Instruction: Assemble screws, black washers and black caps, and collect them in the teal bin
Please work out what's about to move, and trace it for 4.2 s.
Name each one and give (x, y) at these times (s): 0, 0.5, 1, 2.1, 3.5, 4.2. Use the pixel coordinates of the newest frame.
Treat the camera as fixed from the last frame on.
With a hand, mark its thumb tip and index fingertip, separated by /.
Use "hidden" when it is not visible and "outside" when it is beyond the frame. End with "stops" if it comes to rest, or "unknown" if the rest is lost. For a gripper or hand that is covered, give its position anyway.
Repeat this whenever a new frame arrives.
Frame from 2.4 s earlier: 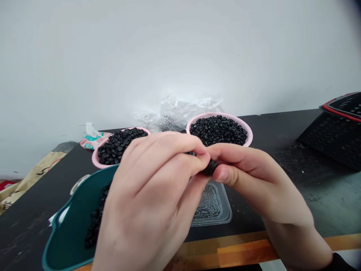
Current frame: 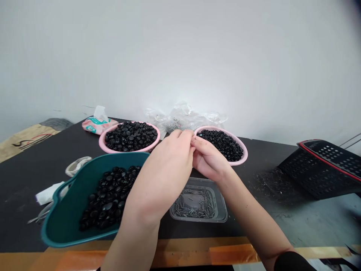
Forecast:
round black cap: hidden (185, 136) (191, 138) (241, 153) (227, 136) (236, 149)
silver screw: hidden hidden hidden (257, 151) (233, 137) (244, 149)
left hand: (188, 146)/(193, 149) (189, 138)/(192, 142) (209, 137)/(209, 134) (234, 157)/(251, 147) (226, 141)/(233, 135) (231, 153)/(243, 147)
right hand: (185, 136)/(183, 143) (202, 209)/(195, 205) (202, 203)/(195, 206) (245, 156)/(262, 146) (215, 142)/(216, 141) (244, 155)/(246, 139)

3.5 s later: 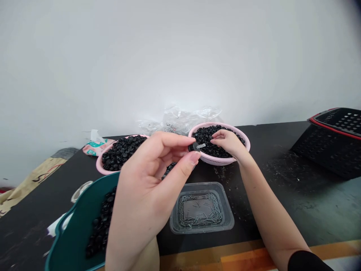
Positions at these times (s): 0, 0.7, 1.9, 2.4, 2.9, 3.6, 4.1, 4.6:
round black cap: (193, 147) (206, 161) (203, 161) (211, 154) (214, 156) (220, 158) (219, 160) (225, 172)
silver screw: (201, 146) (215, 159) hidden hidden hidden hidden (223, 159) hidden
black washer: hidden (217, 156) (211, 158) (218, 156) (225, 158) (233, 159) (234, 163) (234, 174)
left hand: (195, 152)/(198, 145) (203, 165)/(212, 159) (201, 164)/(209, 160) (209, 162)/(219, 152) (210, 161)/(224, 153) (206, 163)/(226, 151) (207, 164)/(227, 154) (213, 171)/(230, 174)
right hand: (209, 140)/(211, 139) (218, 166)/(216, 147) (211, 165)/(207, 152) (219, 156)/(213, 138) (226, 157)/(225, 148) (234, 161)/(236, 147) (232, 166)/(236, 153) (226, 180)/(235, 166)

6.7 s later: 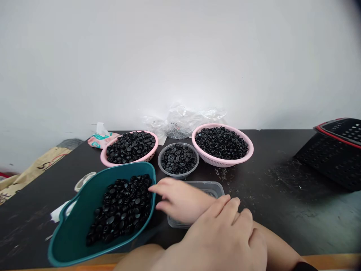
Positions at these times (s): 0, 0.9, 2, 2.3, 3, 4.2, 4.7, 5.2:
round black cap: hidden hidden (195, 146) (194, 147) (196, 149) hidden hidden (237, 176)
left hand: (256, 239)/(250, 238) (195, 163)/(196, 167) (194, 147)/(200, 147) (195, 147)/(200, 147) (196, 150)/(203, 152) (187, 155)/(204, 152) unknown

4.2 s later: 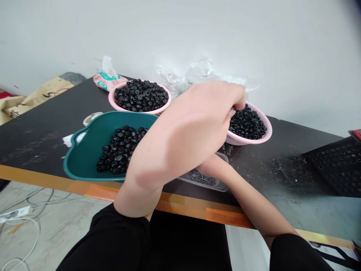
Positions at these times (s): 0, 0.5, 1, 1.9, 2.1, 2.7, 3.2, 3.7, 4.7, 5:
round black cap: hidden hidden (315, 135) (320, 113) (310, 109) (310, 107) (306, 118) (299, 122) (311, 118) (312, 120)
silver screw: hidden (266, 110) (277, 113) (305, 122) (302, 115) (326, 111) (332, 118) hidden hidden hidden
black washer: hidden (273, 122) (287, 122) (327, 122) (317, 120) (350, 114) (345, 117) (328, 121) (355, 117) (354, 119)
right hand: (187, 160)/(187, 157) (262, 112)/(268, 120) unknown

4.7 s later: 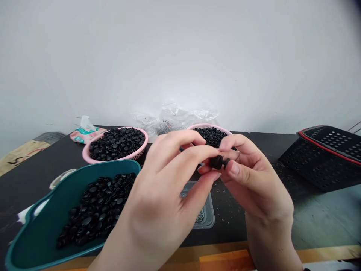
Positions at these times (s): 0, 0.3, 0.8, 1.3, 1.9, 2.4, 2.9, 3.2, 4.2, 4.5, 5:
round black cap: (215, 162) (216, 164) (215, 163) (213, 160) (213, 161) (216, 164) (219, 168) (218, 168) (218, 168) (218, 169) (216, 167)
black washer: (226, 163) (227, 165) (226, 164) (222, 162) (223, 163) (227, 166) (233, 171) (232, 171) (230, 172) (231, 174) (222, 169)
left hand: (209, 165)/(221, 155) (210, 166)/(221, 157) (206, 164)/(221, 155) (205, 165)/(222, 154) (209, 167)/(216, 154) (217, 171)/(228, 160) (216, 170)/(225, 162) (216, 175)/(223, 165) (222, 175)/(225, 167) (222, 175)/(228, 165) (213, 171)/(225, 167)
right hand: (224, 165)/(228, 150) (231, 164)/(233, 159) (226, 160)/(228, 155) (225, 160)/(224, 155) (227, 156)/(224, 155) (228, 156)/(230, 162) (232, 162)/(237, 169) (233, 161)/(236, 166) (229, 159)/(231, 163) (231, 162)/(234, 166) (222, 162)/(225, 163)

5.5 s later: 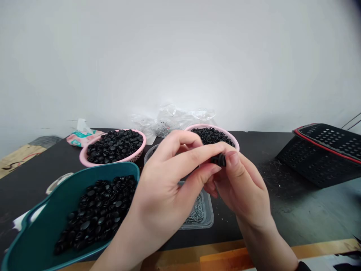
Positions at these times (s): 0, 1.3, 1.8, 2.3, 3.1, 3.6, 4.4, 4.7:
round black cap: hidden hidden hidden hidden (171, 150) (171, 154) hidden (92, 127)
left hand: (211, 162)/(233, 151) (246, 270)/(252, 245) outside/(229, 230) (173, 163)/(172, 157) (168, 153)/(176, 149) (170, 157)/(176, 157) unknown
right hand: (228, 151)/(206, 167) (111, 217)/(100, 196) unknown

